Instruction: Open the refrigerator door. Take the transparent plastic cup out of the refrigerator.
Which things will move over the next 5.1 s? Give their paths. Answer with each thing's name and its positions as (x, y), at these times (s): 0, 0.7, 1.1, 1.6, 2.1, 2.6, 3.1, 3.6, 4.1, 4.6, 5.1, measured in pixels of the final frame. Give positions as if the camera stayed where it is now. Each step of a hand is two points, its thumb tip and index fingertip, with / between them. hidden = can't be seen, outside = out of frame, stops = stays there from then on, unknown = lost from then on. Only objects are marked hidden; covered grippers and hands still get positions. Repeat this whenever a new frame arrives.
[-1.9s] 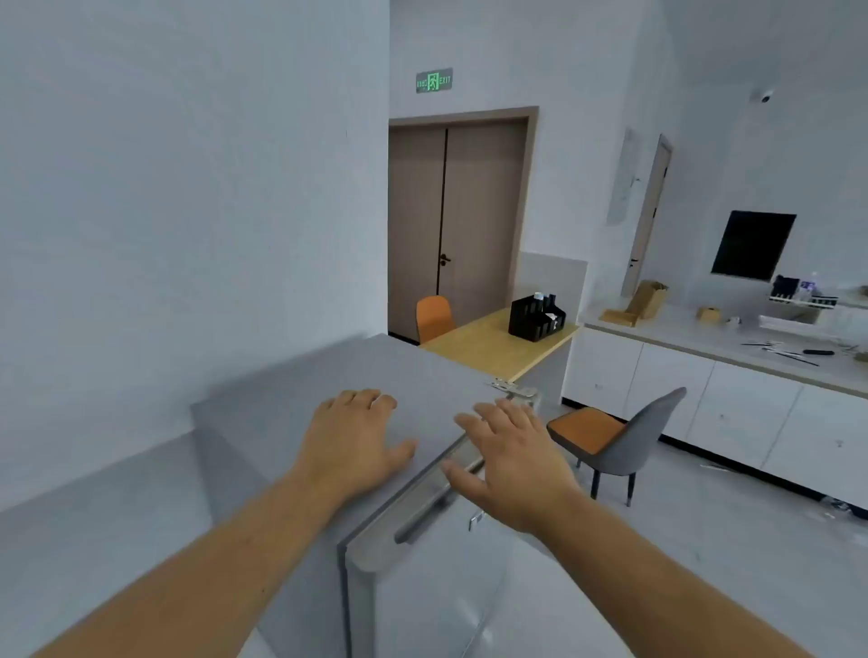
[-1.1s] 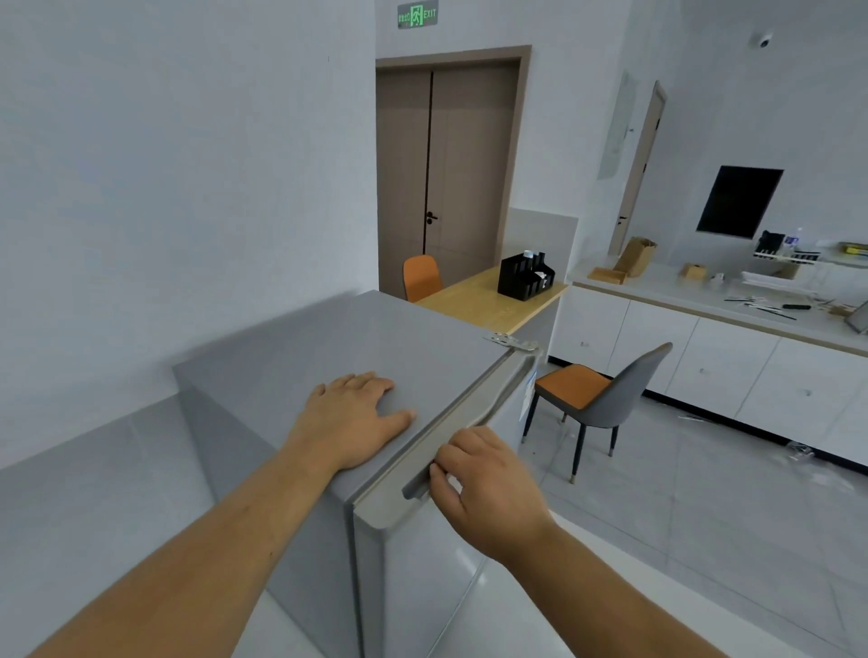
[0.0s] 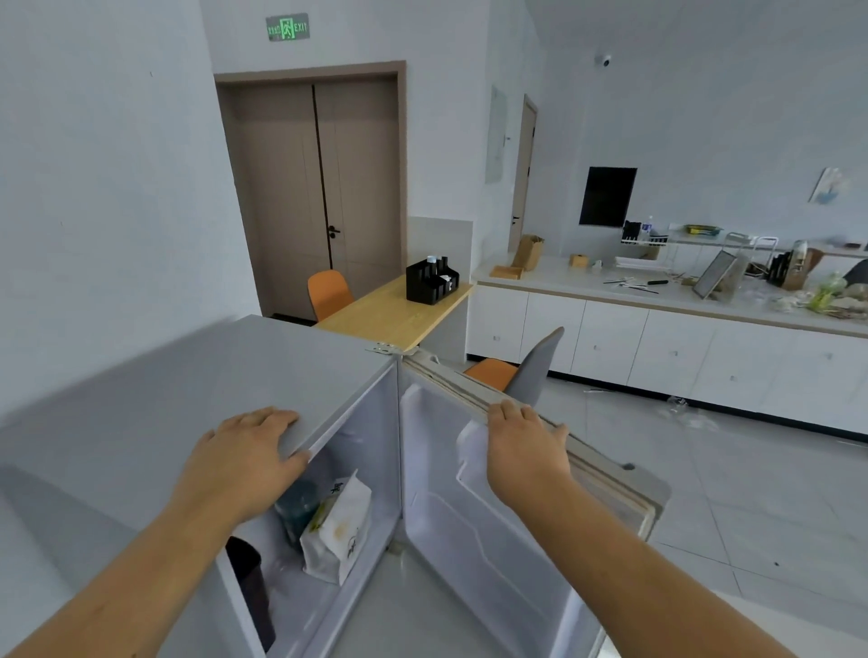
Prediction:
gray mini fridge door: (509, 522) (522, 495) (521, 489) (516, 464) stops
white and yellow milk carton: (336, 529) (336, 529) (336, 529) (336, 529) (339, 516) (352, 519) (344, 496) (339, 475) stops
transparent plastic cup: (297, 498) (297, 498) (297, 498) (297, 498) (297, 498) (297, 498) (297, 498) (307, 489) (328, 519) (333, 561) (315, 560)
left hand: (307, 443)/(295, 409) (305, 447)/(303, 412) (304, 447)/(300, 415) (373, 535)/(362, 533) (338, 546)/(312, 534) (362, 551)/(349, 552) (365, 513)/(353, 513) (279, 501)/(273, 506) (315, 530)/(309, 526) (322, 579)/(314, 572) (317, 568)/(285, 555)
right hand: (507, 455)/(499, 404) (541, 436)/(519, 386) (541, 435)/(519, 385) (470, 490)/(462, 482) (345, 503)/(357, 517) (345, 488)/(345, 491) (340, 464)/(330, 454) (322, 468)/(315, 467) (345, 511)/(337, 501) (351, 550)/(347, 542) (329, 559)/(312, 543)

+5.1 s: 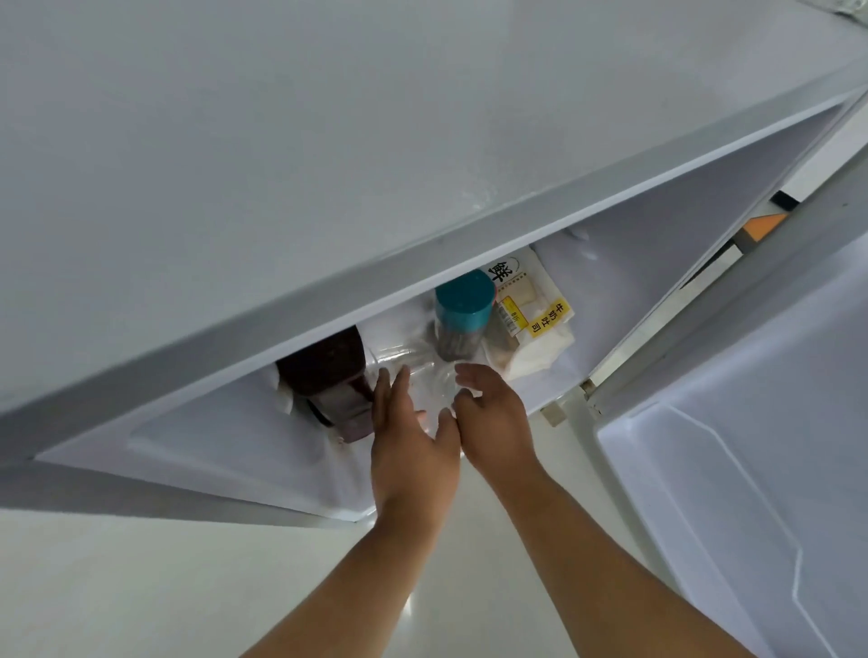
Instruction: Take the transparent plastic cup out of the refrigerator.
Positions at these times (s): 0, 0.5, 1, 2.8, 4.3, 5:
transparent plastic cup: (403, 365) (401, 368) (449, 380) hidden hidden (470, 382)
dark brown lidded container: (325, 368) (325, 368) (325, 368) (396, 341) (411, 350) (421, 349)
dark brown lidded container: (349, 414) (349, 414) (349, 414) (349, 414) (349, 414) (337, 384)
left hand: (444, 409)/(412, 365) (429, 389)/(406, 355) (439, 443)/(443, 398) (416, 347)/(456, 375) unknown
right hand: (465, 400)/(453, 366) (445, 378)/(431, 355) (450, 365)/(467, 360) (421, 298)/(441, 318) (432, 407)/(401, 362) (370, 416)/(340, 371)

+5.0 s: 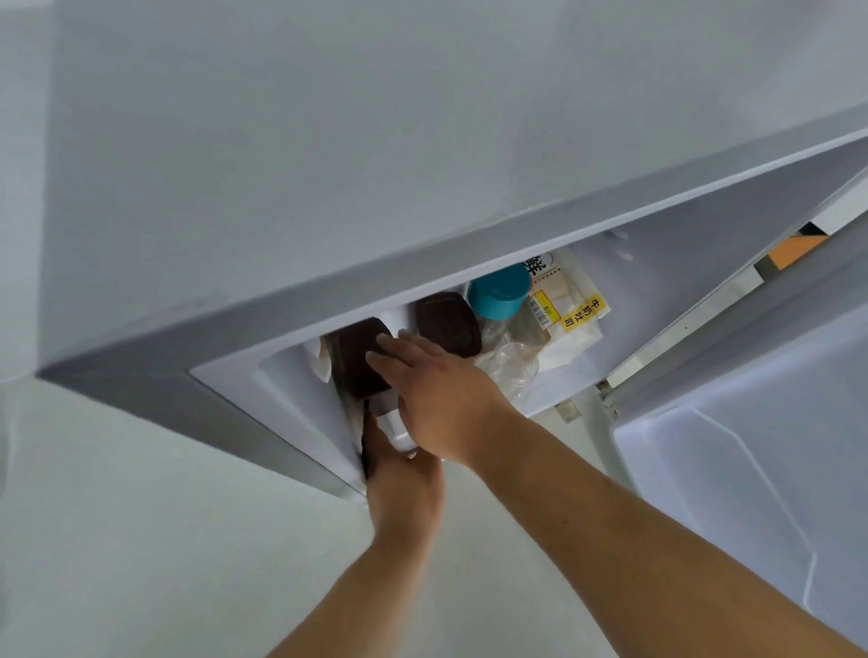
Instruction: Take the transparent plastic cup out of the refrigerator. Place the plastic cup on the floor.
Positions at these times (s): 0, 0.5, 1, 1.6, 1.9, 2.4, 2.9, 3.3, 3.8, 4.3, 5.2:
transparent plastic cup: (507, 369) (507, 369) (507, 369) (514, 407) (535, 577) outside (207, 584) (223, 527) (237, 530) (244, 531) (267, 507)
transparent plastic cup: (507, 364) (507, 364) (507, 364) (515, 402) (538, 572) outside (200, 582) (217, 523) (231, 525) (236, 528) (258, 502)
dark brown lidded container: (366, 361) (390, 354) (399, 373) stops
left hand: (416, 434)/(374, 404) (414, 381)/(409, 369) (448, 414)/(451, 408) (504, 380)/(486, 383) (511, 504)/(497, 490) outside/(350, 643) (222, 528)/(240, 559) (237, 485)/(229, 533) (235, 494)/(251, 492) (251, 496)/(267, 486) (264, 476)/(275, 478)
right hand: (399, 393)/(373, 348) (408, 401)/(379, 361) (565, 394)/(560, 395) (529, 368)/(529, 408) (545, 482)/(542, 498) (384, 657)/(409, 633) (258, 521)/(292, 537) (266, 481)/(300, 496) (267, 493)/(322, 487) (267, 494)/(319, 481) (280, 480)/(309, 479)

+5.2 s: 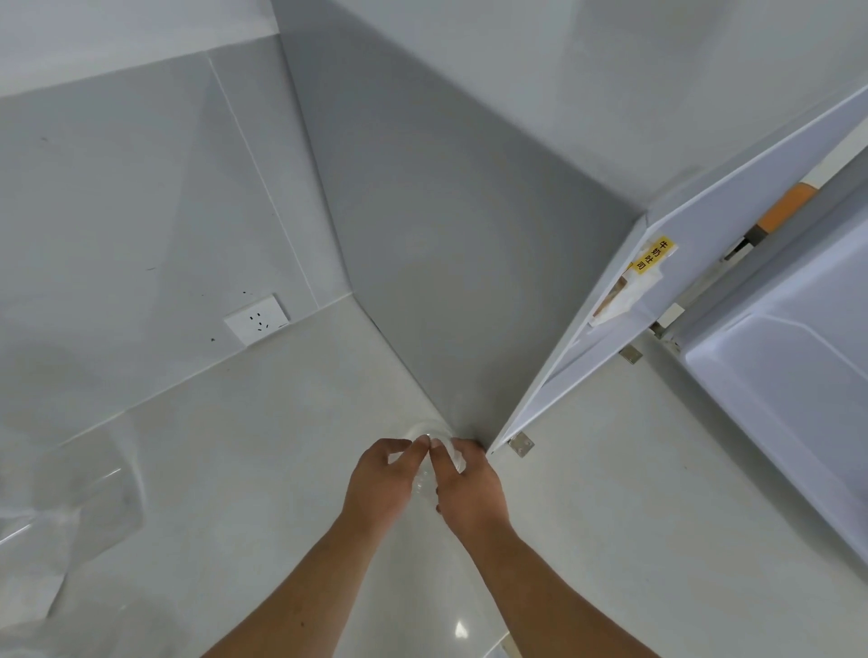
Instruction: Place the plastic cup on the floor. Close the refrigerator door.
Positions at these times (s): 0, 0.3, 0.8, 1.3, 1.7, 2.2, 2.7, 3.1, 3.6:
gray mini fridge door: (793, 346) (793, 346) (793, 346) (793, 346) (793, 346) (793, 346) (793, 346) (793, 346) outside
transparent plastic cup: (427, 457) (424, 463) (419, 490) (414, 535) (437, 533) hidden hidden hidden hidden
left hand: (425, 434)/(416, 445) (426, 430)/(409, 438) (416, 452)/(410, 468) (415, 495)/(403, 499) (429, 486)/(415, 477) (563, 476)/(536, 451) outside/(796, 350) outside (867, 84)/(787, 19)
right hand: (435, 438)/(443, 442) (433, 438)/(441, 445) (427, 459)/(432, 459) (422, 493)/(434, 495) (460, 480)/(463, 480) (588, 469)/(572, 476) outside unknown

